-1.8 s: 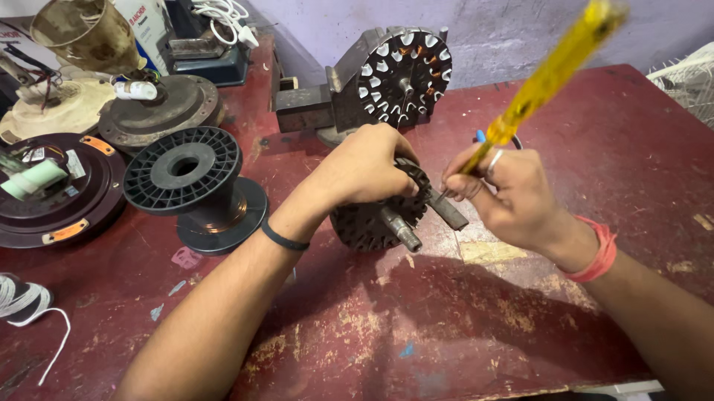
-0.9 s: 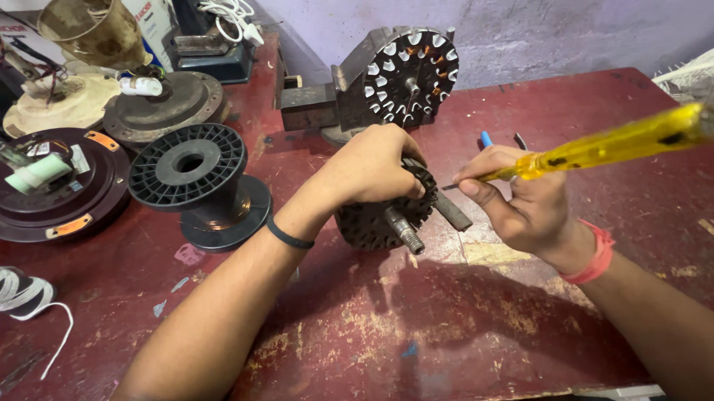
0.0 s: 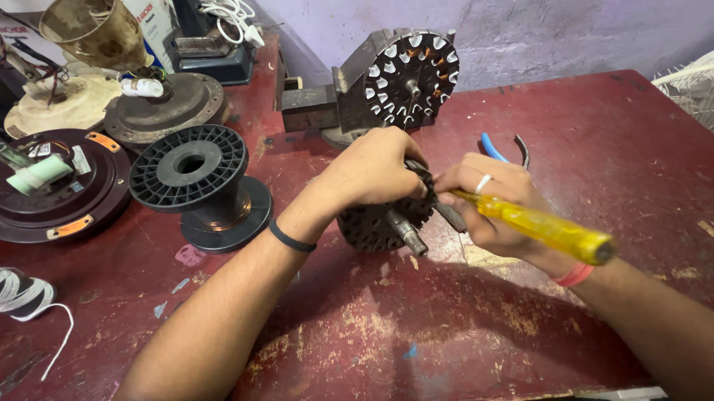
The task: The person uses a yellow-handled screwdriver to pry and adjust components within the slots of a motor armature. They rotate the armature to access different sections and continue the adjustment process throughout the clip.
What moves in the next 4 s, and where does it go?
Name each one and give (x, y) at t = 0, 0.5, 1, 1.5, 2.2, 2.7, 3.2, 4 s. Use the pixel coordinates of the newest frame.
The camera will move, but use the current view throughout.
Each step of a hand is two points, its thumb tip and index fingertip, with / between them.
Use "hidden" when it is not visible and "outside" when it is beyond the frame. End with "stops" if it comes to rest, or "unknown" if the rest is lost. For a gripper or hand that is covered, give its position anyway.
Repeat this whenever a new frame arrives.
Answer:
yellow-handled screwdriver: (508, 213) (547, 178) (519, 224) (548, 210) (560, 160) (546, 186) (579, 136) (565, 126)
left hand: (417, 190)/(422, 169) (418, 191)/(423, 167) (419, 196)/(424, 171) (416, 191)/(421, 168) (418, 194)/(422, 170) (417, 194)/(422, 169) (415, 206)/(434, 181) (413, 219)/(450, 193)
right hand: (457, 196)/(449, 190) (458, 184)/(455, 178) (444, 203)/(448, 195) (455, 193)/(460, 190) (466, 181)/(469, 181) (456, 191)/(463, 191) (486, 170)/(481, 167) (480, 163)/(474, 169)

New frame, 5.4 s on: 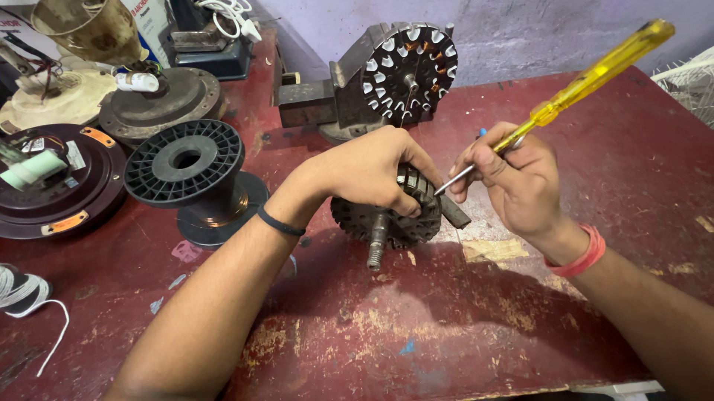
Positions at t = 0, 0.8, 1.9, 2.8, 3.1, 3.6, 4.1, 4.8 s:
yellow-handled screwdriver: (550, 109) (558, 118) (549, 113) (532, 96) (532, 103) (547, 102) (549, 113) (541, 105)
left hand: (409, 214)/(442, 190) (409, 212)/(441, 188) (419, 208)/(432, 176) (420, 217)/(429, 194) (420, 216)/(431, 195) (419, 218)/(430, 197) (418, 218)/(430, 195) (421, 221)/(437, 195)
right hand: (485, 150)/(476, 160) (482, 157)/(473, 168) (462, 165)/(443, 170) (467, 154)/(457, 170) (464, 159)/(457, 178) (472, 159)/(463, 174) (461, 175)/(452, 184) (462, 163)/(453, 177)

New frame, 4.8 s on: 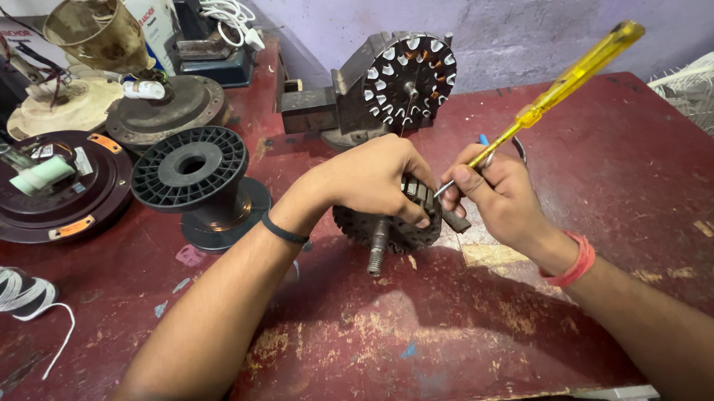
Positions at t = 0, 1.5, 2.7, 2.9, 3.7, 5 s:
yellow-handled screwdriver: (535, 111) (588, 165) (567, 196) (555, 206) (544, 182) (507, 215)
left hand: (419, 225)/(435, 199) (418, 200)/(420, 165) (420, 200)/(420, 173) (418, 200)/(417, 172) (420, 201)/(412, 177) (416, 196)/(414, 176)
right hand: (459, 169)/(451, 182) (479, 174)/(470, 176) (456, 191)/(460, 193) (451, 191)/(455, 192) (447, 186)/(451, 186) (430, 191)/(435, 186)

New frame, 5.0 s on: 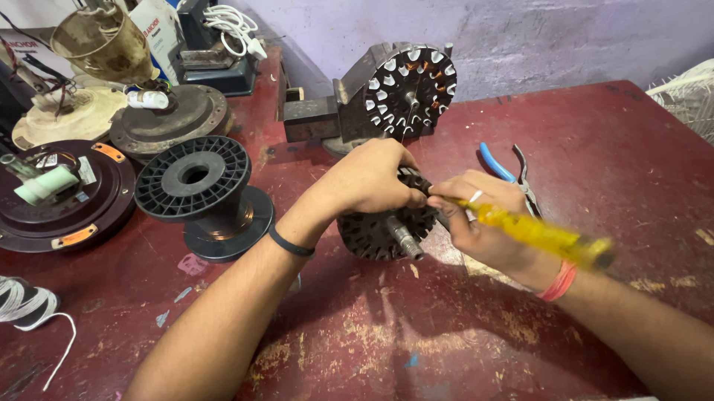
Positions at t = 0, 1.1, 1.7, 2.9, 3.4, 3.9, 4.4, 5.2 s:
yellow-handled screwdriver: (508, 221) (472, 125) (462, 141) (455, 138) (459, 134) (454, 135) (449, 139) (552, 102)
left hand: (417, 202)/(415, 181) (417, 233)/(434, 203) (417, 232)/(427, 204) (416, 232)/(422, 206) (417, 230)/(431, 204) (419, 232)/(430, 206) (416, 236)/(426, 211) (422, 222)/(425, 195)
right hand: (430, 197)/(436, 192) (448, 168)/(444, 186) (446, 172)/(447, 189) (444, 174)/(443, 192) (444, 172)/(444, 192) (444, 175)/(441, 194) (440, 179)/(442, 198) (484, 142)/(474, 164)

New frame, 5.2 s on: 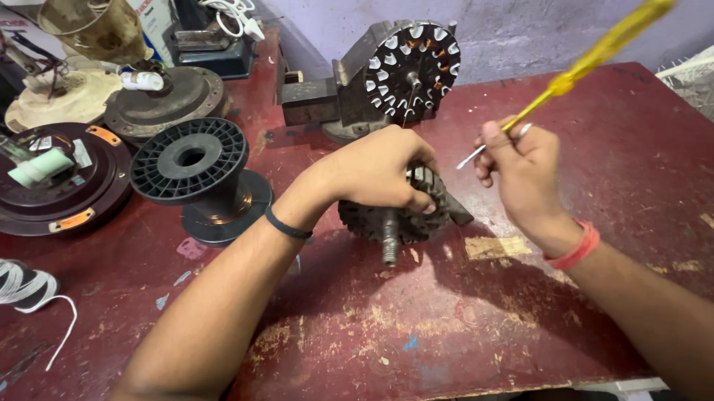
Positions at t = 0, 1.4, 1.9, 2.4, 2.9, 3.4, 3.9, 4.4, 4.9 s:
yellow-handled screwdriver: (563, 82) (560, 151) (538, 198) (581, 224) (568, 158) (517, 128) (512, 140) (503, 146) (499, 142)
left hand: (425, 207)/(428, 180) (420, 181)/(423, 159) (421, 190)/(426, 161) (410, 196)/(414, 178) (406, 204)/(424, 185) (397, 215)/(414, 194) (397, 216)/(409, 196) (396, 217)/(403, 194) (397, 217)/(401, 194)
right hand: (490, 125)/(480, 148) (458, 167)/(453, 164) (455, 190)/(456, 191) (479, 175)/(468, 180) (466, 169)/(458, 166) (470, 155)/(457, 162) (456, 177)/(445, 176) stops

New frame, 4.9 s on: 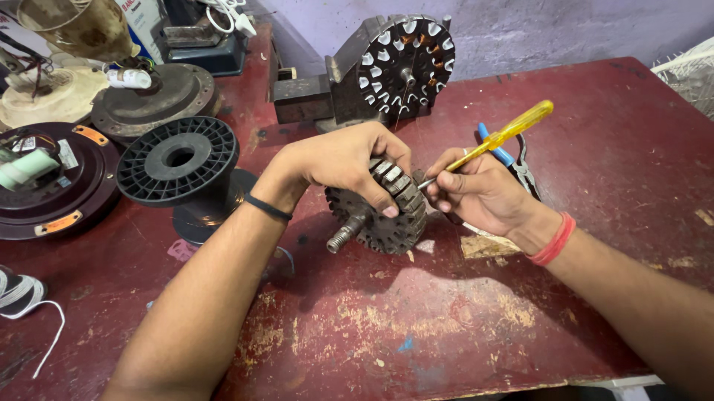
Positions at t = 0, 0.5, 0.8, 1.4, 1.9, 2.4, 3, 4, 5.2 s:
yellow-handled screwdriver: (494, 140) (487, 145) (487, 147) (495, 142) (498, 144) (489, 147) (485, 151) (565, 137) (519, 101)
left hand: (391, 218)/(395, 194) (391, 218)/(398, 194) (391, 219)/(398, 195) (393, 218)/(400, 196) (391, 219)/(400, 195) (395, 221)/(404, 198) (396, 221)/(405, 198) (410, 193)/(407, 179) (416, 187)/(402, 168)
right hand: (447, 175)/(437, 173) (442, 180)/(432, 176) (436, 190)/(428, 184) (446, 179)/(435, 174) (446, 186)/(433, 180) (447, 185)/(437, 181) (440, 193)/(431, 185) (456, 165)/(455, 173) (447, 171)/(453, 170)

